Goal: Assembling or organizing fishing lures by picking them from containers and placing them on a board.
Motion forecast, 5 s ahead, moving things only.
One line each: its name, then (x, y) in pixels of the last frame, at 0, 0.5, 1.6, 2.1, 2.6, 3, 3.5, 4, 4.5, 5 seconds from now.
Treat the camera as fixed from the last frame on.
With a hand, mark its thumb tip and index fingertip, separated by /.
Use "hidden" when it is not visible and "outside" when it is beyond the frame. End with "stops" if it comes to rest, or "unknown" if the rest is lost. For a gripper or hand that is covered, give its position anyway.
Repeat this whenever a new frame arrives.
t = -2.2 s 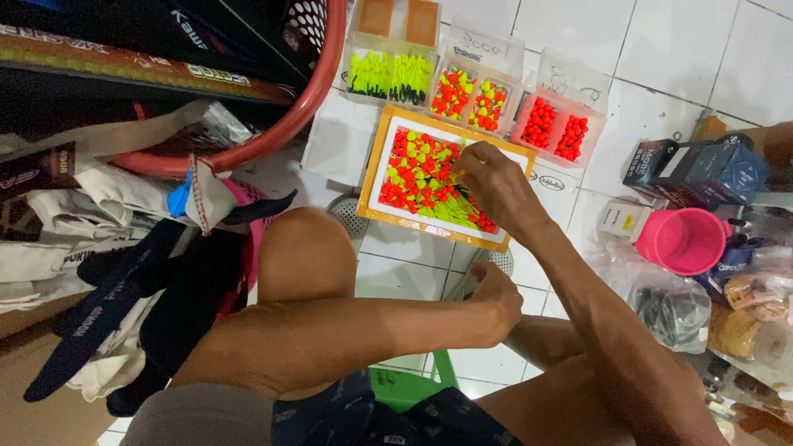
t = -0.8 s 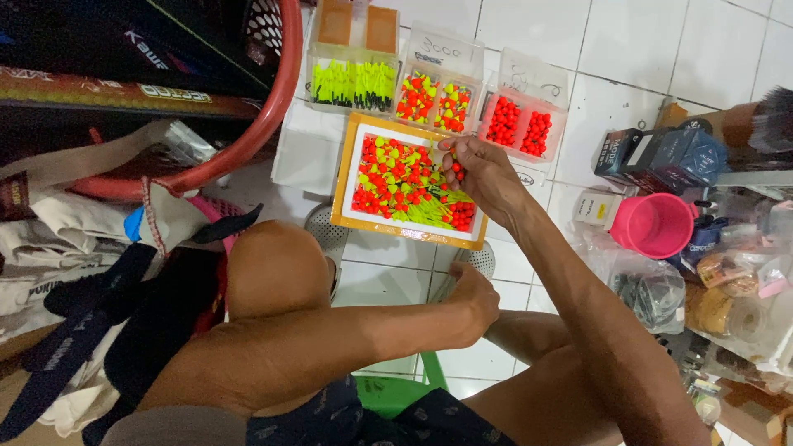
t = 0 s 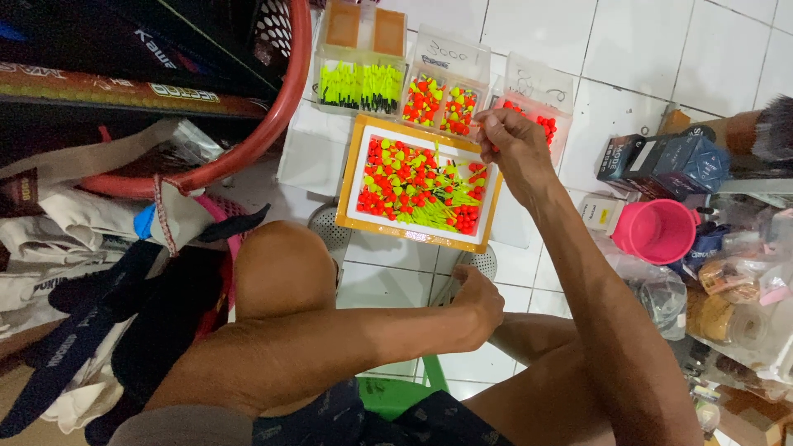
bunch of red fishing floats: (491, 149) (505, 122) (520, 116) (521, 117) (556, 111) (567, 120) (568, 118) (573, 130) (558, 134) (565, 136)
yellow and red fishing float: (477, 123) (495, 95) hidden hidden hidden hidden hidden hidden hidden hidden
right hand: (486, 114)/(475, 118) (505, 84)/(493, 92) (534, 107)/(517, 87) (534, 119)/(519, 94) (560, 106)/(557, 97) (566, 118)/(564, 108) (571, 125)/(563, 112) (567, 132)/(562, 123) (559, 136)/(556, 135) (559, 143)/(555, 134)

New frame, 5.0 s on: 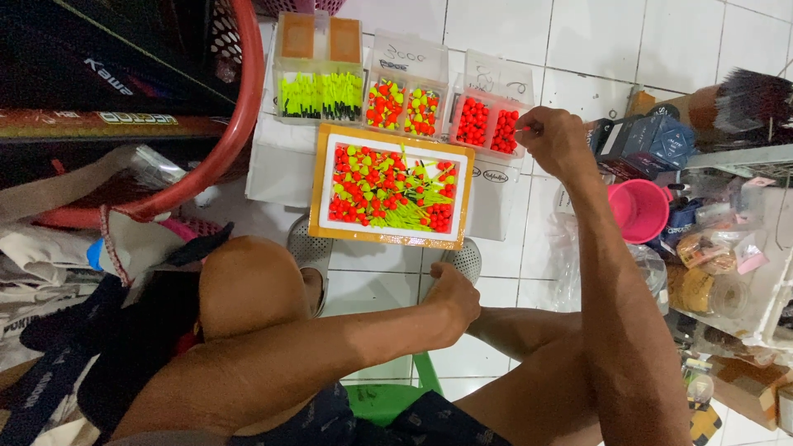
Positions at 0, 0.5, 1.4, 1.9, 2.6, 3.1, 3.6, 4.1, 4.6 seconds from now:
red fishing float: hidden hidden hidden hidden hidden (430, 167) (489, 113) (496, 120) hidden
right hand: (524, 135)/(519, 126) (530, 141)/(517, 125) (532, 136)/(519, 130) (527, 119)/(517, 111) (418, 194)/(414, 185) (434, 177)/(427, 165) (494, 111)/(483, 117) (502, 122)/(496, 116) (423, 173)/(411, 169)

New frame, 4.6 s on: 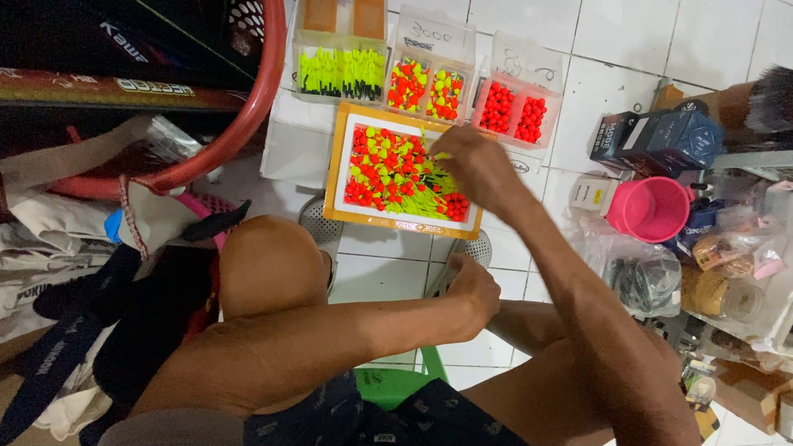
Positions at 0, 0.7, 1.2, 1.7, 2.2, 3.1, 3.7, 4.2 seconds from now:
yellow and red fishing float: hidden (423, 168) (436, 146) (475, 103) (471, 89) hidden hidden hidden
right hand: (443, 158)/(431, 154) (422, 174)/(417, 165) (439, 153)/(437, 145) (479, 106)/(472, 108) (477, 92)/(466, 88) (466, 120)/(458, 118) (424, 140)/(424, 125) (425, 153)/(423, 151)

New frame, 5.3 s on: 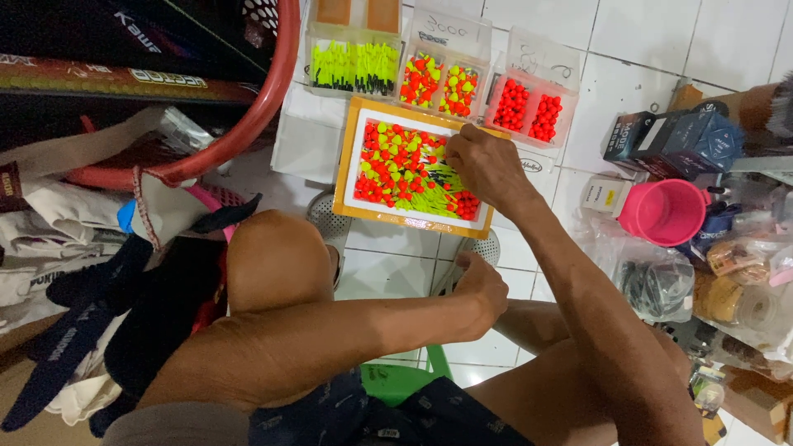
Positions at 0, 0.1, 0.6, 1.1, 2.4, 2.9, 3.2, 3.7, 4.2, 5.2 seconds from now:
yellow and red fishing float: hidden hidden (434, 151) (450, 133) hidden hidden hidden hidden hidden hidden
red fishing float: hidden hidden hidden hidden hidden hidden (437, 156) (446, 145) (475, 117) hidden
left hand: (464, 306)/(480, 289) (464, 307)/(480, 291) (463, 308)/(481, 291) (460, 306)/(481, 290) (465, 316)/(484, 292) (468, 305)/(480, 292) (466, 305)/(480, 293) (466, 304)/(480, 291) (465, 305)/(482, 292) (422, 187)/(423, 193)
right hand: (447, 159)/(450, 158) (450, 160)/(450, 160) (445, 157)/(435, 149) (456, 140)/(445, 131) (480, 105)/(478, 109) (430, 166)/(432, 157) (443, 158)/(436, 152) (454, 144)/(440, 143) (478, 118)/(468, 116) (525, 130)/(518, 117)

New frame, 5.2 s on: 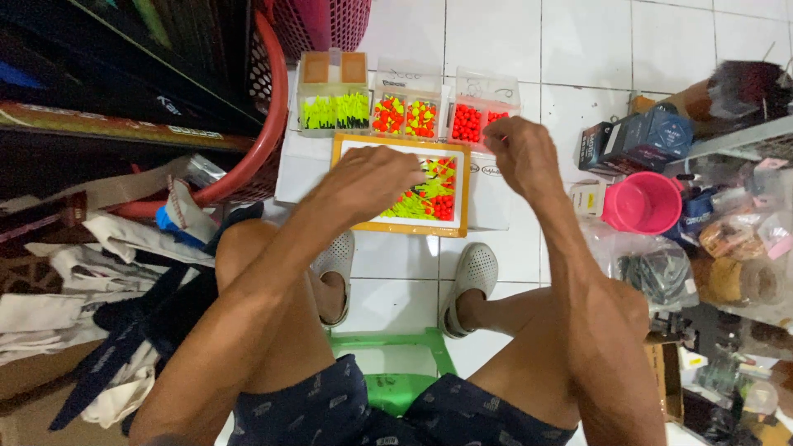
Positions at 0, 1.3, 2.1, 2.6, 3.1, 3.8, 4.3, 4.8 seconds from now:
red fishing float: hidden hidden (451, 174) (488, 167) (539, 139) hidden hidden hidden
left hand: (406, 172)/(409, 182) (402, 275)/(389, 280) stops
right hand: (492, 139)/(486, 131) (468, 194)/(459, 188) (460, 172)/(447, 170) (488, 162)/(484, 161) (543, 140)/(544, 131) (452, 202)/(439, 190) (451, 202)/(440, 193) (464, 183)/(453, 173)

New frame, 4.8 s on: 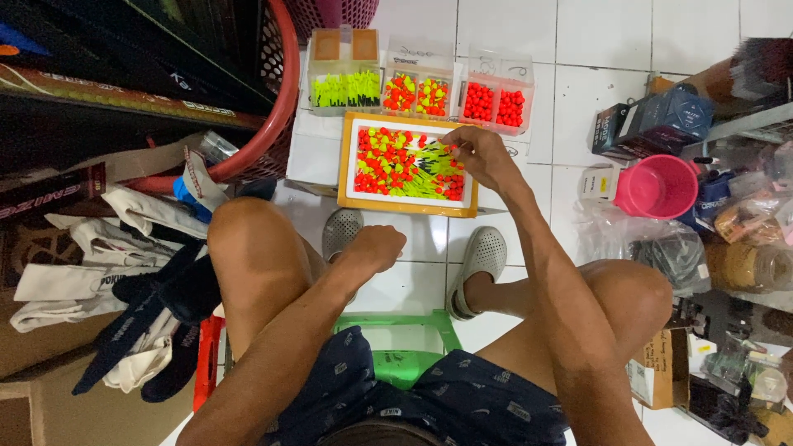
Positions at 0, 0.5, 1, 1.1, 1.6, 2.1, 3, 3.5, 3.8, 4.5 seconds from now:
small bunch of red fishing floats: (451, 147) (449, 145) (450, 140) (451, 139) (523, 107) (522, 106) (524, 103) hidden hidden hidden
left hand: (400, 251)/(388, 257) (411, 231)/(403, 239) (403, 243)/(399, 247) (402, 244)/(399, 247) (402, 245)/(394, 252) (402, 245)/(393, 253) (403, 247)/(395, 253) (389, 248)/(393, 250) (404, 246)/(395, 252) (404, 246)/(396, 252)
right hand: (454, 154)/(442, 144) (449, 142)/(439, 135) (454, 131)/(437, 130) (456, 130)/(437, 128) (527, 109)/(520, 101) (527, 117)/(520, 101) (530, 101)/(524, 95) (540, 118)/(526, 90) (474, 151)/(466, 144) (446, 184)/(432, 171)

